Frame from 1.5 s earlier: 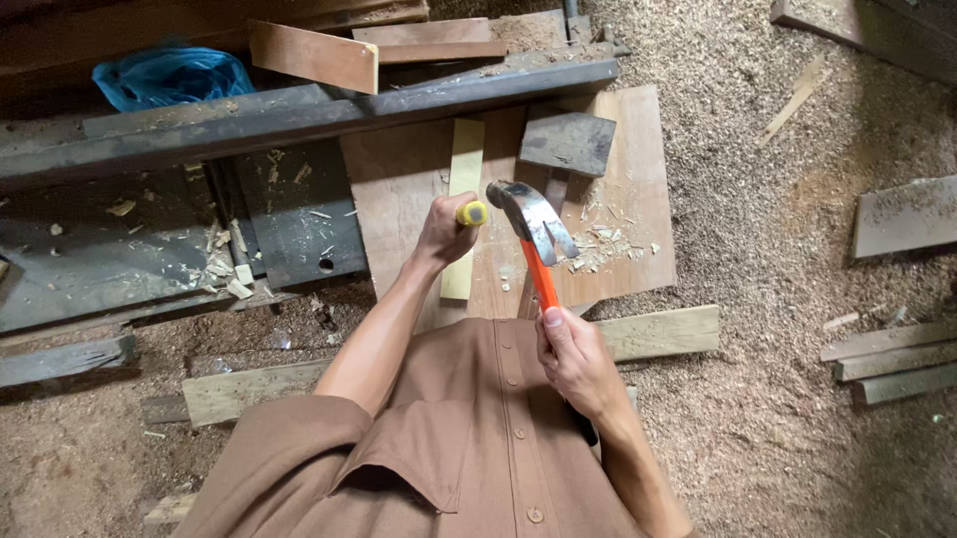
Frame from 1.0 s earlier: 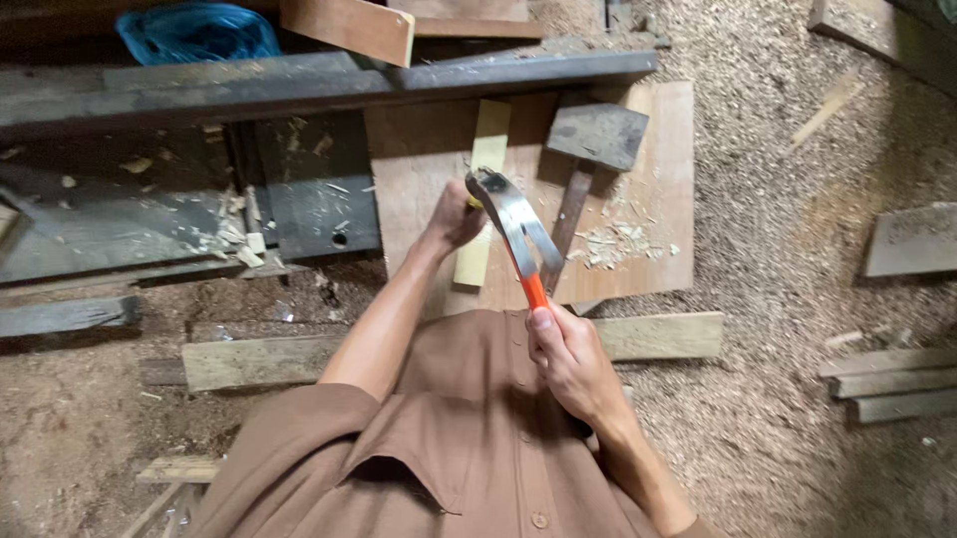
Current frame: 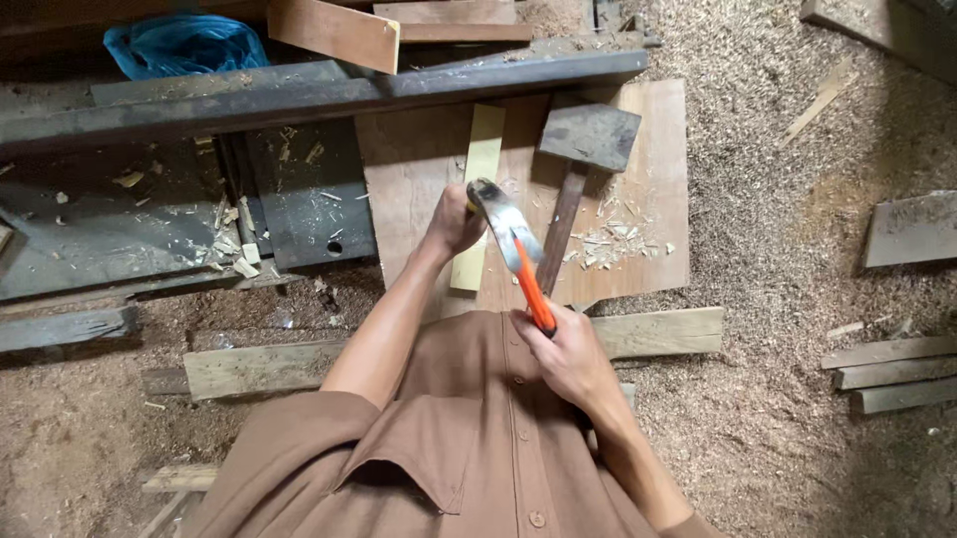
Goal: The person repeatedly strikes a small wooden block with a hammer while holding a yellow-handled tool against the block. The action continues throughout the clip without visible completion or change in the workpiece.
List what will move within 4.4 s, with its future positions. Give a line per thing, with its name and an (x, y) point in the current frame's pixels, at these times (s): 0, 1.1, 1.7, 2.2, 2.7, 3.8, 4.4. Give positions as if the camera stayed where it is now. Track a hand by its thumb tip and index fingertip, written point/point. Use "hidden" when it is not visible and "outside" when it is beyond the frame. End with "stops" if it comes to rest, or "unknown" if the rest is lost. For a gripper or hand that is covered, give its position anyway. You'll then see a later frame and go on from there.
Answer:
claw hammer with orange handle: (526, 278) (554, 283) (545, 276) (551, 292) (584, 293) (575, 296) (589, 299)
yellow-handled chisel: (473, 205) (485, 206) (484, 216) (479, 210) (493, 211) (492, 211) (500, 214)
right hand: (521, 320)/(538, 335) (531, 315)/(549, 338) (532, 325)/(545, 349) (534, 346)/(546, 367) (538, 335)/(558, 362) (562, 339)/(572, 361) (556, 334)/(571, 352)

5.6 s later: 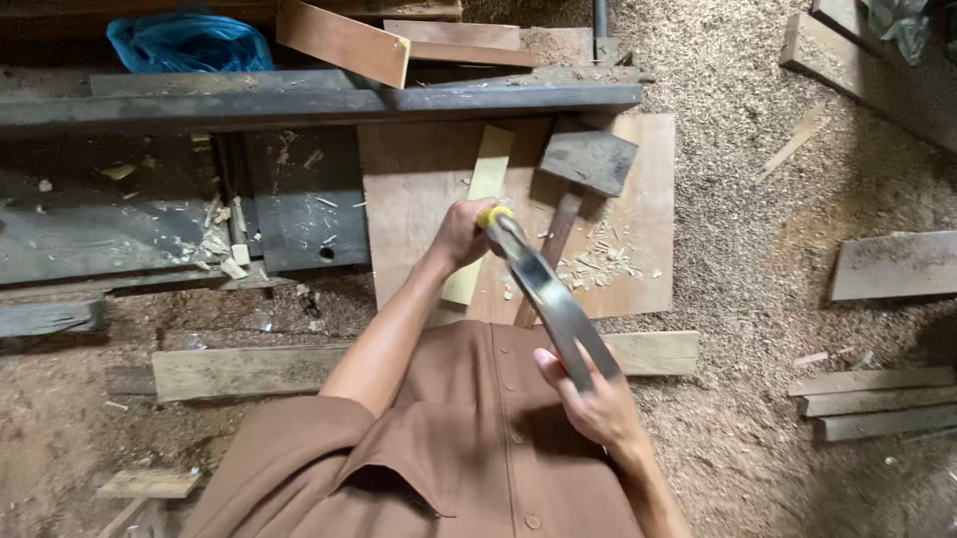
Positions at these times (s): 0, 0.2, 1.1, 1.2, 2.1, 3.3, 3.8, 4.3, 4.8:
claw hammer with orange handle: (562, 321) (548, 299) (558, 302) (575, 302) (538, 297) (588, 319) (558, 299) (541, 301) (561, 296)
left hand: (509, 227)/(506, 226) (505, 222)/(500, 227) (504, 221)/(500, 227) (504, 218)/(498, 226) (496, 208)/(479, 226) (486, 211)/(480, 223) (490, 214)/(481, 220) (493, 210)/(481, 220) (482, 220)/(484, 218)
right hand: (549, 362)/(556, 354) (535, 346)/(550, 372) (548, 341)/(562, 365) (551, 346)/(564, 372) (533, 339)/(544, 364) (555, 342)/(566, 330) (542, 338)/(560, 357) (532, 336)/(554, 359) (543, 343)/(548, 362)

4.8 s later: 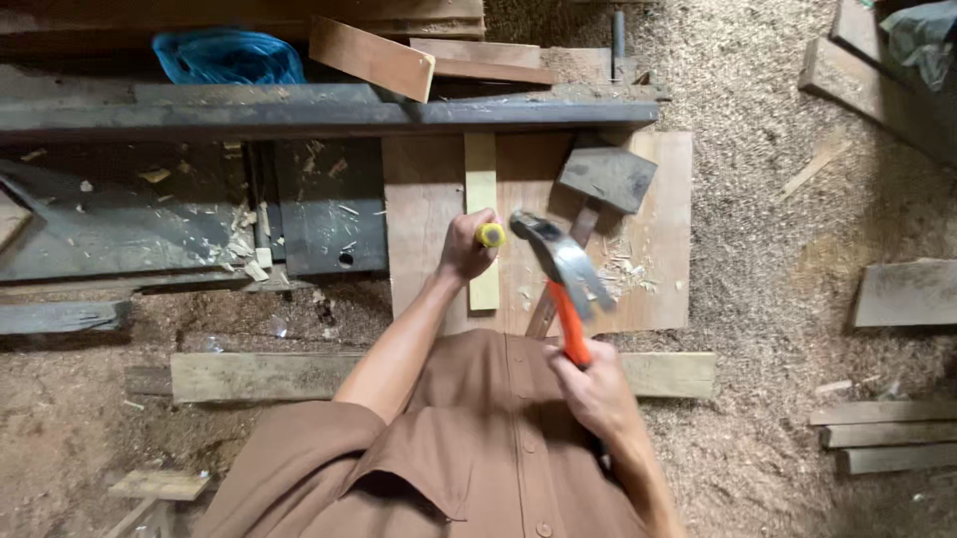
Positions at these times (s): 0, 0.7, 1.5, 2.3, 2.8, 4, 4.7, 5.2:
claw hammer with orange handle: (565, 303) (568, 311) (612, 333) (592, 352) (582, 346) (605, 315) (598, 330) (570, 306)
yellow-handled chisel: (489, 236) (486, 232) (489, 232) (479, 233) (485, 235) (461, 189) (494, 224) (448, 175)
left hand: (487, 229)/(489, 227) (494, 222)/(487, 229) (485, 230)/(486, 227) (486, 227)/(489, 229) (495, 223)/(485, 234) (483, 194)/(475, 212) (495, 219)/(490, 224) (478, 178)/(478, 197)
right hand: (548, 350)/(553, 369) (546, 341)/(556, 353) (558, 348)/(573, 372) (562, 366)/(571, 380) (551, 362)/(563, 367) (570, 361)/(600, 385) (551, 356)/(577, 383) (553, 343)/(568, 372)

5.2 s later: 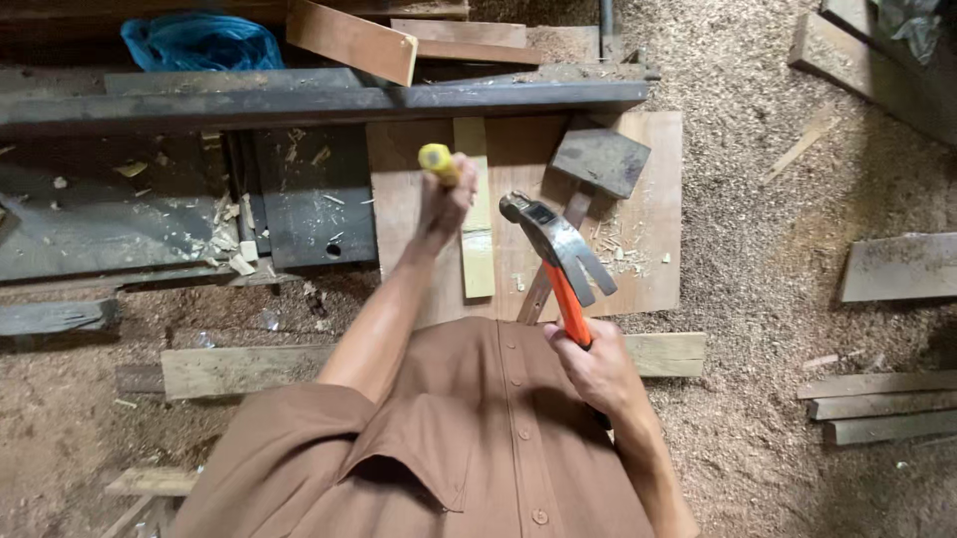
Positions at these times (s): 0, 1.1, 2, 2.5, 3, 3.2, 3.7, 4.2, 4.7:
claw hammer with orange handle: (565, 291) (636, 330) (578, 289) (563, 287) (537, 287) (558, 290) (577, 292) (585, 286) (549, 274)
yellow-handled chisel: (440, 164) (500, 204) (478, 180) (487, 187) (495, 185) (464, 155) (485, 176) (484, 184) (455, 184)
left hand: (471, 167)/(470, 186) (505, 194)/(490, 212) (493, 179)/(483, 188) (493, 184)/(497, 182) (505, 198)/(501, 189) (484, 158)/(480, 172) (498, 178)/(490, 181) (494, 184)/(486, 187) (477, 180)/(470, 198)
right hand: (549, 329)/(564, 356) (567, 333)/(583, 366) (556, 331)/(571, 358) (547, 337)/(567, 361) (532, 335)/(537, 352) (540, 336)/(550, 359) (545, 332)/(559, 357) (551, 317)/(552, 327) (540, 326)/(541, 340)

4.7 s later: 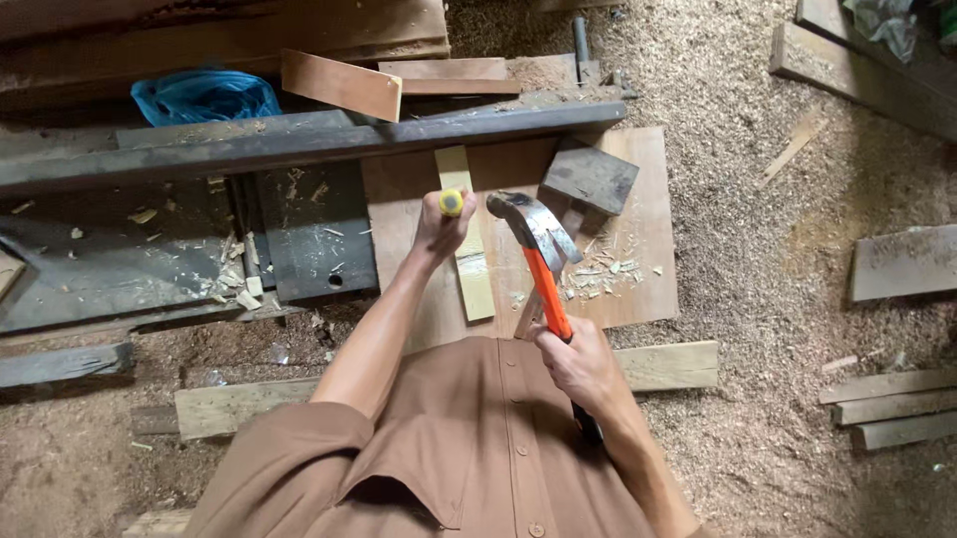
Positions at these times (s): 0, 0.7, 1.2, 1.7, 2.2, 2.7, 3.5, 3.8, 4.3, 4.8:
claw hammer with orange handle: (544, 284) (537, 299) (531, 301) (548, 282) (553, 301) (545, 293) (549, 297) (537, 289) (526, 287) (550, 283)
yellow-handled chisel: (452, 203) (474, 226) (470, 226) (434, 172) (456, 203) (474, 225) (457, 205) (468, 219) (460, 220) (455, 231)
left hand: (473, 198)/(467, 216) (487, 215)/(481, 224) (494, 222)/(478, 228) (459, 182)/(455, 204) (474, 206)/(471, 219) (483, 221)/(475, 230) (471, 204)/(475, 213) (485, 211)/(488, 217) (481, 211)/(474, 223) (475, 219)/(464, 234)
right hand: (539, 335)/(541, 349) (535, 336)/(539, 350) (526, 337)/(532, 352) (536, 329)/(548, 346) (530, 329)/(548, 350) (528, 316)/(548, 342) (536, 335)/(558, 364) (520, 324)/(535, 347) (525, 329)/(540, 352) (540, 325)/(547, 342)

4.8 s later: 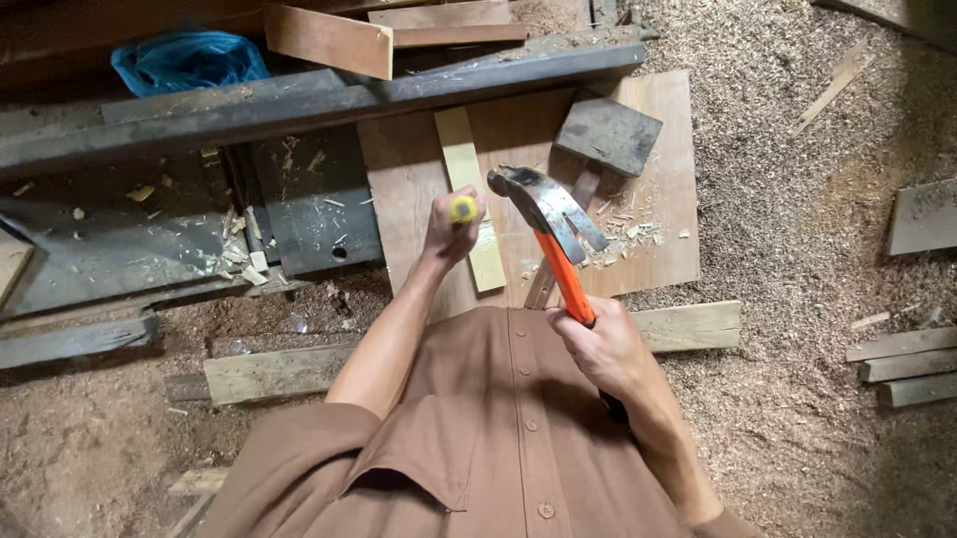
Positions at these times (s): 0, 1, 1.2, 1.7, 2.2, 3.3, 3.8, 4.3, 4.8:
claw hammer with orange handle: (564, 269) (535, 278) (549, 279) (567, 300) (547, 302) (566, 299) (561, 287) (528, 284) (514, 270)
yellow-handled chisel: (462, 211) (465, 204) (466, 201) (476, 221) (462, 203) (455, 187) (460, 198) stops
left hand: (483, 197)/(472, 214) (480, 198)/(474, 212) (471, 200)/(473, 205) (486, 216)/(484, 225) (487, 215)/(483, 226) (474, 184)/(474, 201) (478, 198)/(476, 208) stops
right hand: (553, 315)/(561, 332) (534, 326)/(545, 336) (551, 327)/(557, 341) (558, 350)/(581, 368) (548, 356)/(572, 374) (544, 338)/(571, 363) (541, 328)/(544, 319) (540, 327)/(547, 343) (530, 323)/(542, 334)

